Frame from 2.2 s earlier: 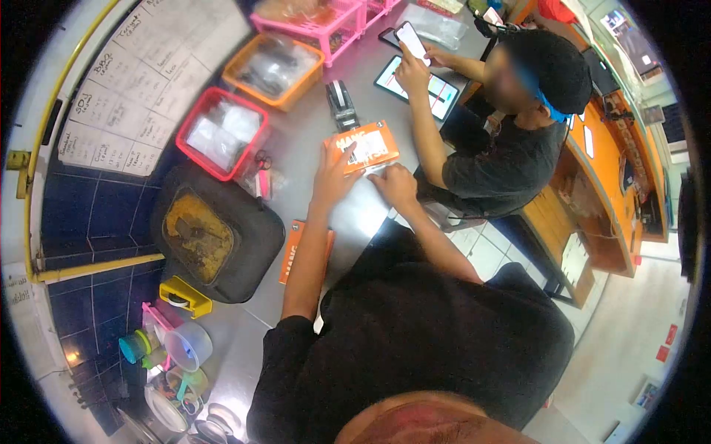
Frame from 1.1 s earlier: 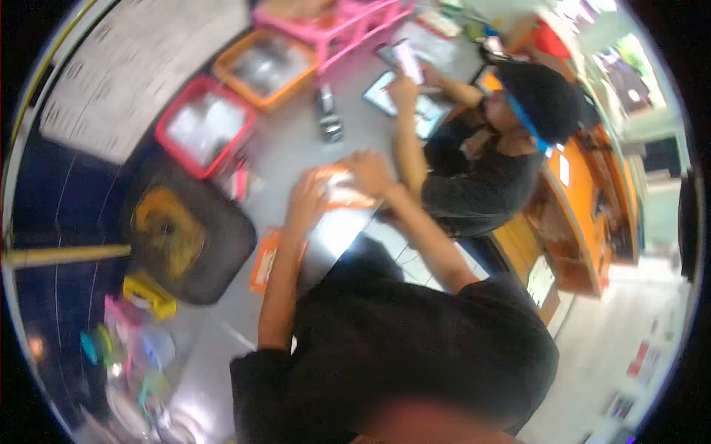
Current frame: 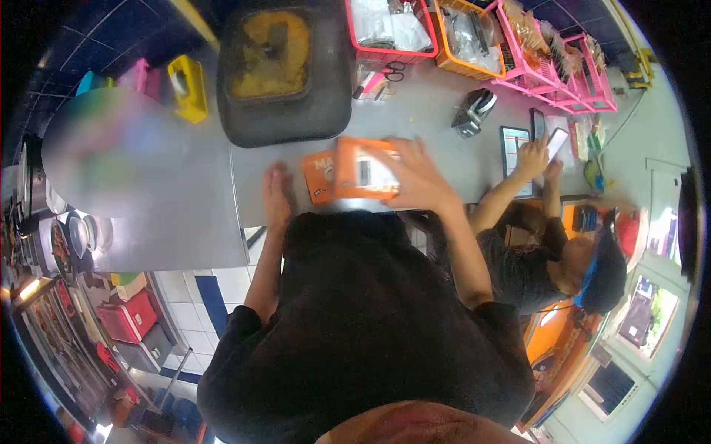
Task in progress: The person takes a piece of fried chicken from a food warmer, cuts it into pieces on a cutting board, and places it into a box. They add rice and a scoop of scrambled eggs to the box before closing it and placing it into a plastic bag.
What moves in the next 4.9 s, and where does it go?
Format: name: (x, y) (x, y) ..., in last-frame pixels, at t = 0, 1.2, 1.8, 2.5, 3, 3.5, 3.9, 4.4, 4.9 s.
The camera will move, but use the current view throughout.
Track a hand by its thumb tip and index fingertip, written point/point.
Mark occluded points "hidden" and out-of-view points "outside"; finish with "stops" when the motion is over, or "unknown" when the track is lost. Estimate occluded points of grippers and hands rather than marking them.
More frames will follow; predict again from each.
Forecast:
orange food box with white label: (370, 169) (344, 170) stops
pack of clear plastic bags: (559, 139) (559, 139) (563, 144) (501, 125) (429, 142) (415, 138) (411, 135) (419, 134) (420, 165)
left hand: (280, 169)/(283, 160) (329, 137)/(313, 128) (371, 104)/(354, 94) (439, 99)/(430, 91) (416, 128)/(413, 120) (414, 121)/(413, 117) (416, 119)/(414, 112) (409, 110)/(407, 104) (459, 171)/(469, 142)
right hand: (388, 194)/(369, 142) (559, 149)/(559, 148) (562, 145)/(564, 145) (560, 140)/(544, 128) (478, 180)/(483, 166) (458, 173)/(466, 158) (450, 168)/(454, 162) (488, 162)/(485, 160) (459, 155)/(474, 161)

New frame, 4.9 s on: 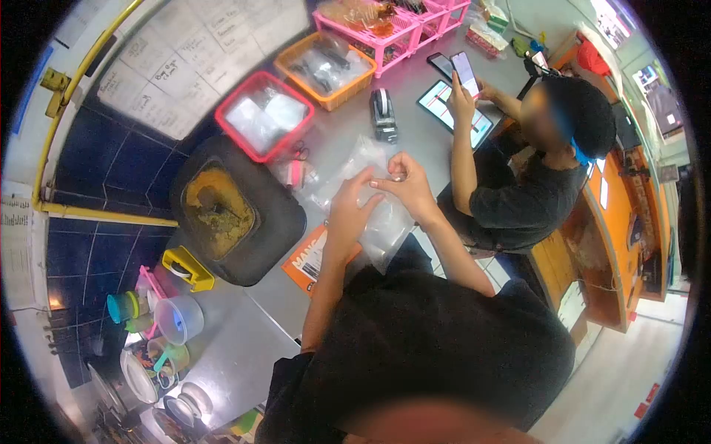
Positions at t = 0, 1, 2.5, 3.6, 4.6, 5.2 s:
pack of clear plastic bags: (367, 205) (353, 203) (468, 32) stops
clear plastic carrier bag: hidden (325, 284) (297, 235) (314, 202) (323, 201) (366, 196)
left hand: (382, 192)/(368, 164) (317, 195)/(325, 176) (271, 209)/(241, 197) (289, 208)/(289, 204) (333, 196)/(340, 183) (370, 261)/(362, 232)
right hand: (374, 178)/(389, 171) (390, 193)/(387, 188) (304, 152)/(301, 127) (336, 145)/(345, 138) (371, 186)/(372, 174) (363, 160)/(366, 147)

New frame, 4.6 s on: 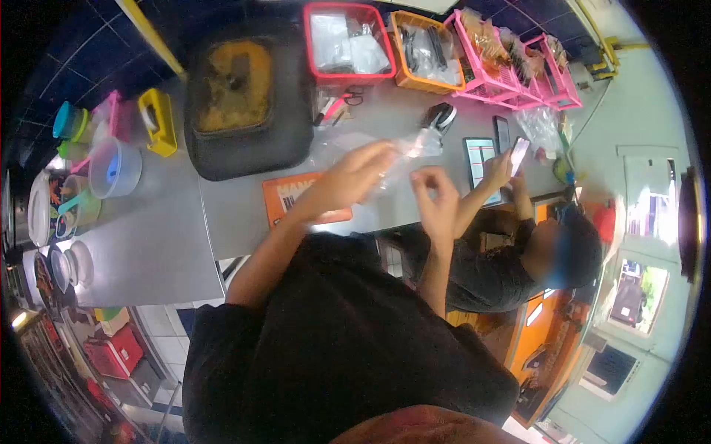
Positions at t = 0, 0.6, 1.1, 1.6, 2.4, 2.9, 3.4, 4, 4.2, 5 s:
clear plastic carrier bag: (378, 158) (398, 180) (376, 208) (385, 179) (385, 155) (386, 162) (390, 170) (384, 182) (378, 189) (388, 172)
crumpled clear plastic wrapper: hidden hidden hidden (438, 49) (447, 28) (434, 72) (460, 55) (379, 89) (422, 116) hidden
left hand: (397, 162)/(403, 155) (387, 242)/(394, 211) (373, 157)/(372, 143) (373, 137)/(364, 142) (370, 131)/(364, 136) (373, 138)/(367, 139) (376, 142)/(372, 145) (371, 154)/(367, 155) (365, 142)/(361, 146) (371, 130)/(371, 139)
right hand: (414, 177)/(420, 168) (405, 148)/(413, 140) (376, 193)/(379, 169) (430, 49)/(429, 47) (487, 33)/(484, 26) (432, 61)/(435, 61) (474, 37)/(476, 30) (406, 68)/(403, 64) (433, 118)/(422, 112) (380, 175)/(384, 159)

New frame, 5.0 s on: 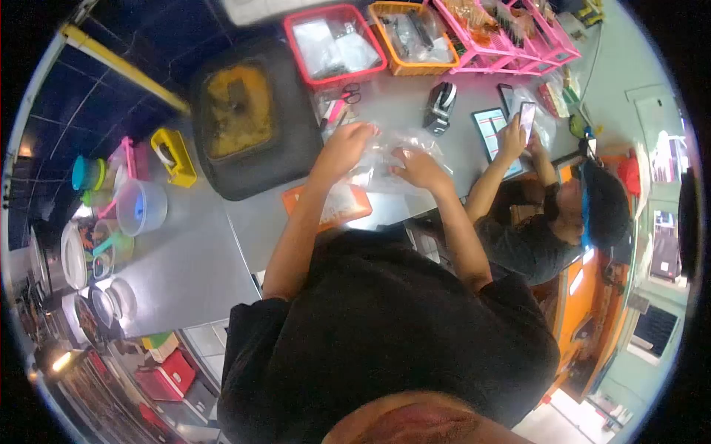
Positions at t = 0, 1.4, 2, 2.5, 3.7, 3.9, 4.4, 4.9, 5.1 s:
orange food box without label: hidden (329, 202) (342, 220) (339, 164) (362, 186) (374, 184) (364, 178) (359, 192) (354, 196)
clear plastic carrier bag: (398, 162) (377, 149) (373, 144) (367, 165) (364, 181) (363, 180) (356, 180) (363, 197) (362, 203)
left hand: (369, 126)/(374, 133) (339, 114)/(338, 115) (335, 106)/(338, 121) (305, 141)/(319, 143) (390, 203)/(385, 187) (386, 196)/(373, 157) (382, 193)/(356, 151) (368, 201)/(358, 166) (344, 187)/(330, 162)
right hand: (392, 166)/(393, 150) (305, 242)/(274, 212) (356, 242)/(326, 207) (345, 192)/(341, 145) (372, 174)/(358, 158) (393, 158)/(385, 154) (396, 164)/(391, 148) (417, 189)/(423, 186) (380, 202)/(375, 191)

